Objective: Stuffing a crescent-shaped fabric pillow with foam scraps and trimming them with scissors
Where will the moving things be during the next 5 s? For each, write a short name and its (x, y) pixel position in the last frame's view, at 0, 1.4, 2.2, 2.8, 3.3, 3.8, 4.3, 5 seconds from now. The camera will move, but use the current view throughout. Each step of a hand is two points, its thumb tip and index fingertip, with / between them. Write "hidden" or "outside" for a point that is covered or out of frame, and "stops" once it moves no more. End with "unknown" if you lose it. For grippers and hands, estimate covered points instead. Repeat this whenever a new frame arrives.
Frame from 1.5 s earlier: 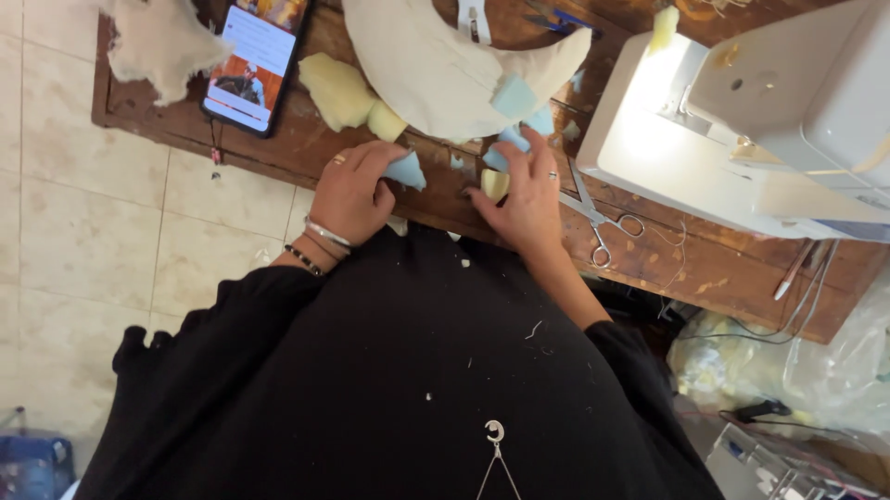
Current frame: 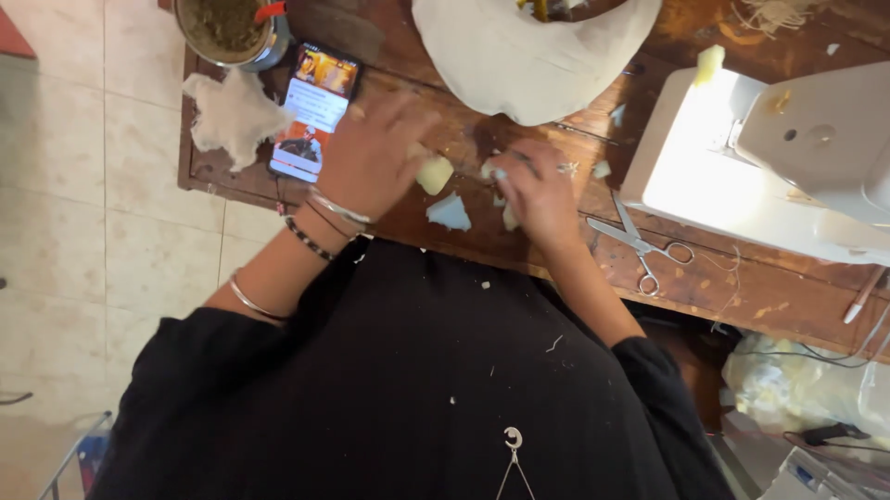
light blue foam wedge: (448, 212) (448, 212) (448, 212) (448, 212) (448, 212) (448, 212) (448, 212) (467, 220)
handful of yellow and blue foam scraps: (501, 187) (701, 339) (641, 293) (863, 443) outside outside hidden hidden
left hand: (425, 151)/(434, 115) (616, 182)/(636, 126) (599, 243)/(613, 221) (727, 377)/(759, 369) (787, 353)/(800, 328) (707, 345)/(716, 320) (502, 310)/(505, 285) (472, 238)/(458, 192)
right hand: (498, 172)/(498, 161) (695, 315)/(708, 313) (613, 275)/(635, 258) (864, 422)/(864, 416) outside outside outside/(886, 291) (620, 228)/(617, 222)

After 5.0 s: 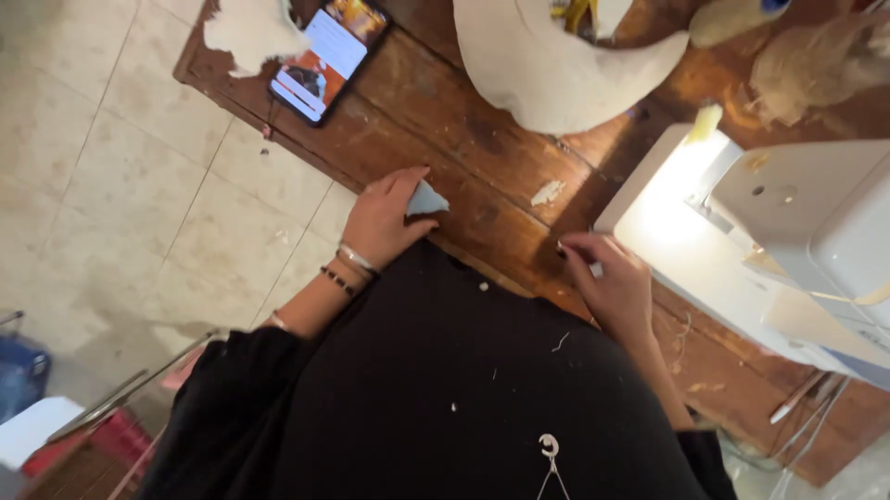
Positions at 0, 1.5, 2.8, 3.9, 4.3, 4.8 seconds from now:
crescent-shaped cream fabric pillow: (542, 81) (542, 81) (637, 110) (518, 137) (453, 144) (466, 163)
light blue foam wedge: (426, 200) (391, 157) (382, 165) (421, 168) (373, 160) (446, 147)
left hand: (429, 224)/(427, 173) (392, 170)/(402, 153) (387, 186)/(399, 159) (411, 188)/(423, 161) (352, 172)/(368, 143) (427, 162)/(443, 135)
right hand: (564, 249)/(563, 242) (412, 194)/(417, 180) (605, 174)/(641, 123) (550, 178)/(560, 179) (410, 200)/(414, 189) (500, 160)/(517, 143)

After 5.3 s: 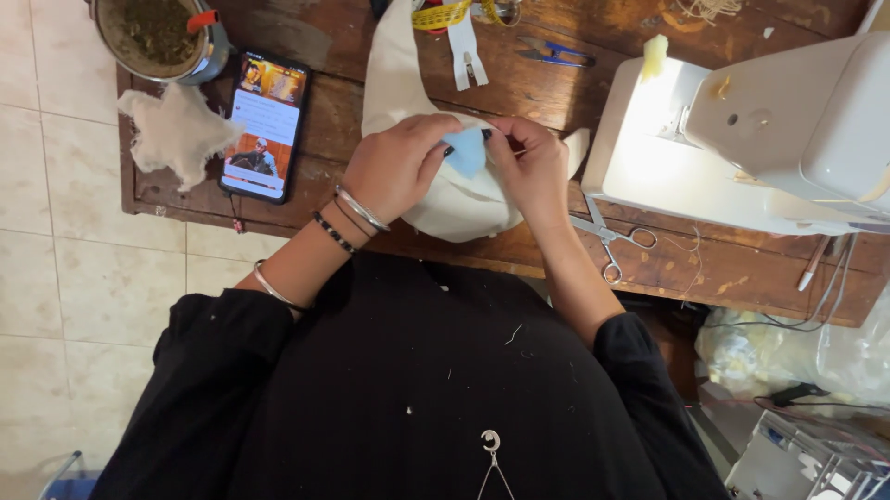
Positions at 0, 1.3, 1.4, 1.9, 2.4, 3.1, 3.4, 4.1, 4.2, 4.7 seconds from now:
crescent-shaped cream fabric pillow: (445, 181) (429, 161) (437, 141) (450, 88) (425, 90) hidden hidden hidden hidden hidden
light blue foam wedge: (466, 150) (385, 222) (363, 222) (361, 245) (337, 301) outside outside outside outside outside
left hand: (443, 146)/(461, 121) (363, 236)/(358, 218) (341, 241)/(330, 219) (337, 262)/(326, 237) (326, 321)/(311, 309) outside outside outside outside outside
right hand: (492, 131)/(487, 126) (450, 236)/(449, 143) (457, 225)/(481, 120) (483, 113)/(467, 100) (417, 116)/(417, 43) outside outside outside outside outside

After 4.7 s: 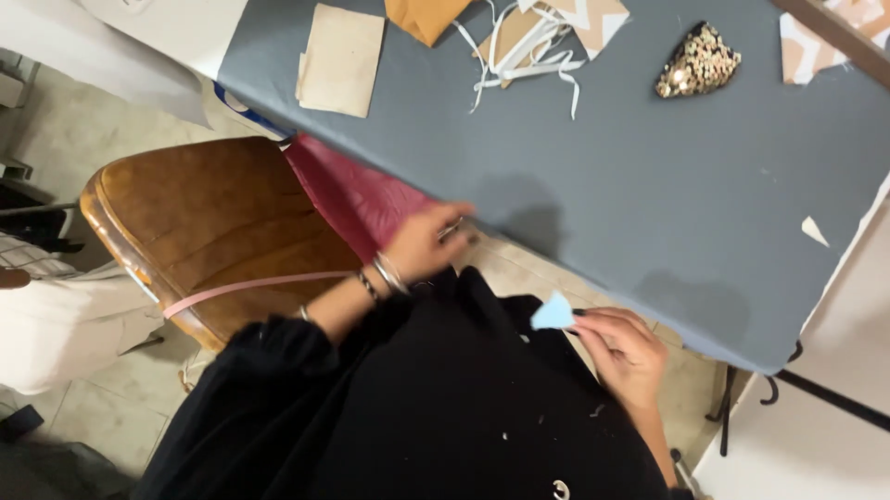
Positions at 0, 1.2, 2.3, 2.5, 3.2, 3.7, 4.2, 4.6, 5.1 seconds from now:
light blue foam wedge: (552, 314) (618, 210) (607, 221) (594, 242) (704, 444) outside outside outside outside
large white paper sheet: hidden hidden outside outside (746, 153) hidden hidden hidden hidden
left hand: (465, 239)/(470, 211) outside (464, 47)/(474, 49) (457, 58)/(467, 60) (715, 476)/(784, 465) outside outside outside outside
right hand: (572, 326)/(576, 318) (640, 222)/(646, 212) (616, 236)/(626, 226) (603, 257)/(615, 247) (706, 462)/(718, 468) outside outside outside outside

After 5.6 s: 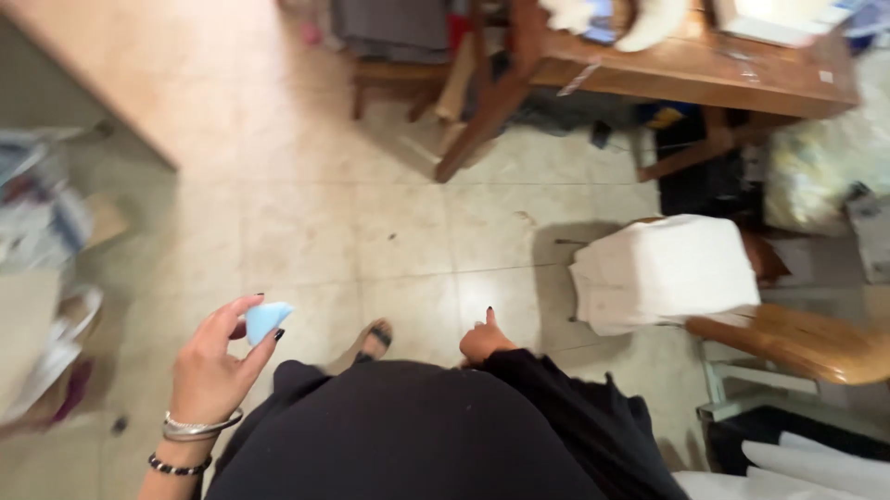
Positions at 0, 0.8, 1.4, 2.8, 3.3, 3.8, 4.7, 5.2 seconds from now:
light blue foam wedge: (266, 319) (547, 90) (640, 52) (660, 39) (659, 40) (659, 46) outside (723, 9)
left hand: (272, 342)/(258, 308) (544, 103)/(554, 82) (631, 62)/(642, 37) (667, 51)/(654, 32) (666, 53)/(654, 33) (664, 58)/(653, 38) outside (714, 26)/outside
right hand: (460, 368)/(455, 355) (602, 221)/(595, 205) (653, 158)/(632, 155) unknown

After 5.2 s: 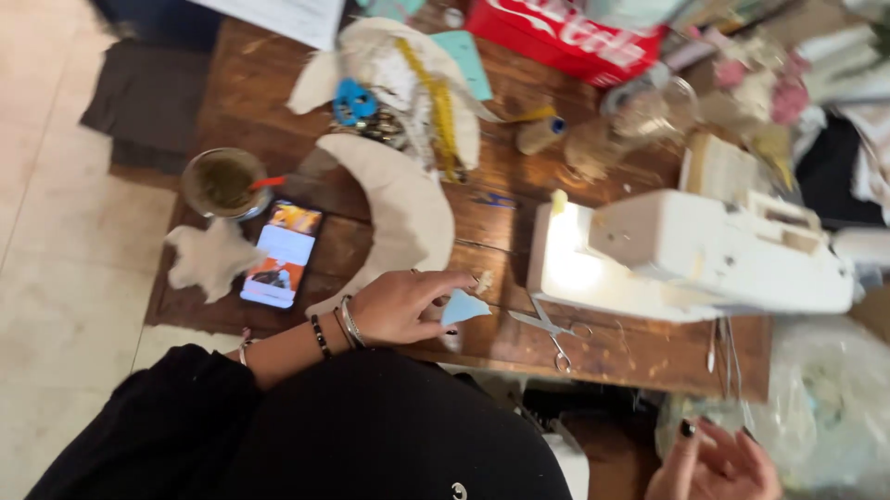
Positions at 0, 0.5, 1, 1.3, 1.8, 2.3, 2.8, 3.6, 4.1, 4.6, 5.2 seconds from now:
light blue foam wedge: (463, 307) (338, 323) (342, 275) (414, 316) (356, 220) (375, 234) (385, 234) (382, 233) (377, 227) (358, 219) (421, 272)
left hand: (445, 327)/(469, 281) (339, 347)/(336, 297) (346, 301)/(345, 247) (406, 329)/(423, 290) (364, 247)/(353, 207) (372, 250)/(377, 217) (380, 245)/(386, 221) (374, 239)/(381, 215) (373, 239)/(372, 217) (366, 233)/(360, 213) (425, 289)/(426, 253)
right hand: (688, 423)/(737, 437) (519, 319)/(528, 309) (491, 351)/(516, 338) (508, 401)/(516, 398) (520, 352)/(532, 341) (398, 289)/(407, 234) (400, 293)/(412, 236) (403, 291)/(413, 235) (399, 293)/(411, 236) (387, 285)/(407, 231) (513, 448)/(517, 442)

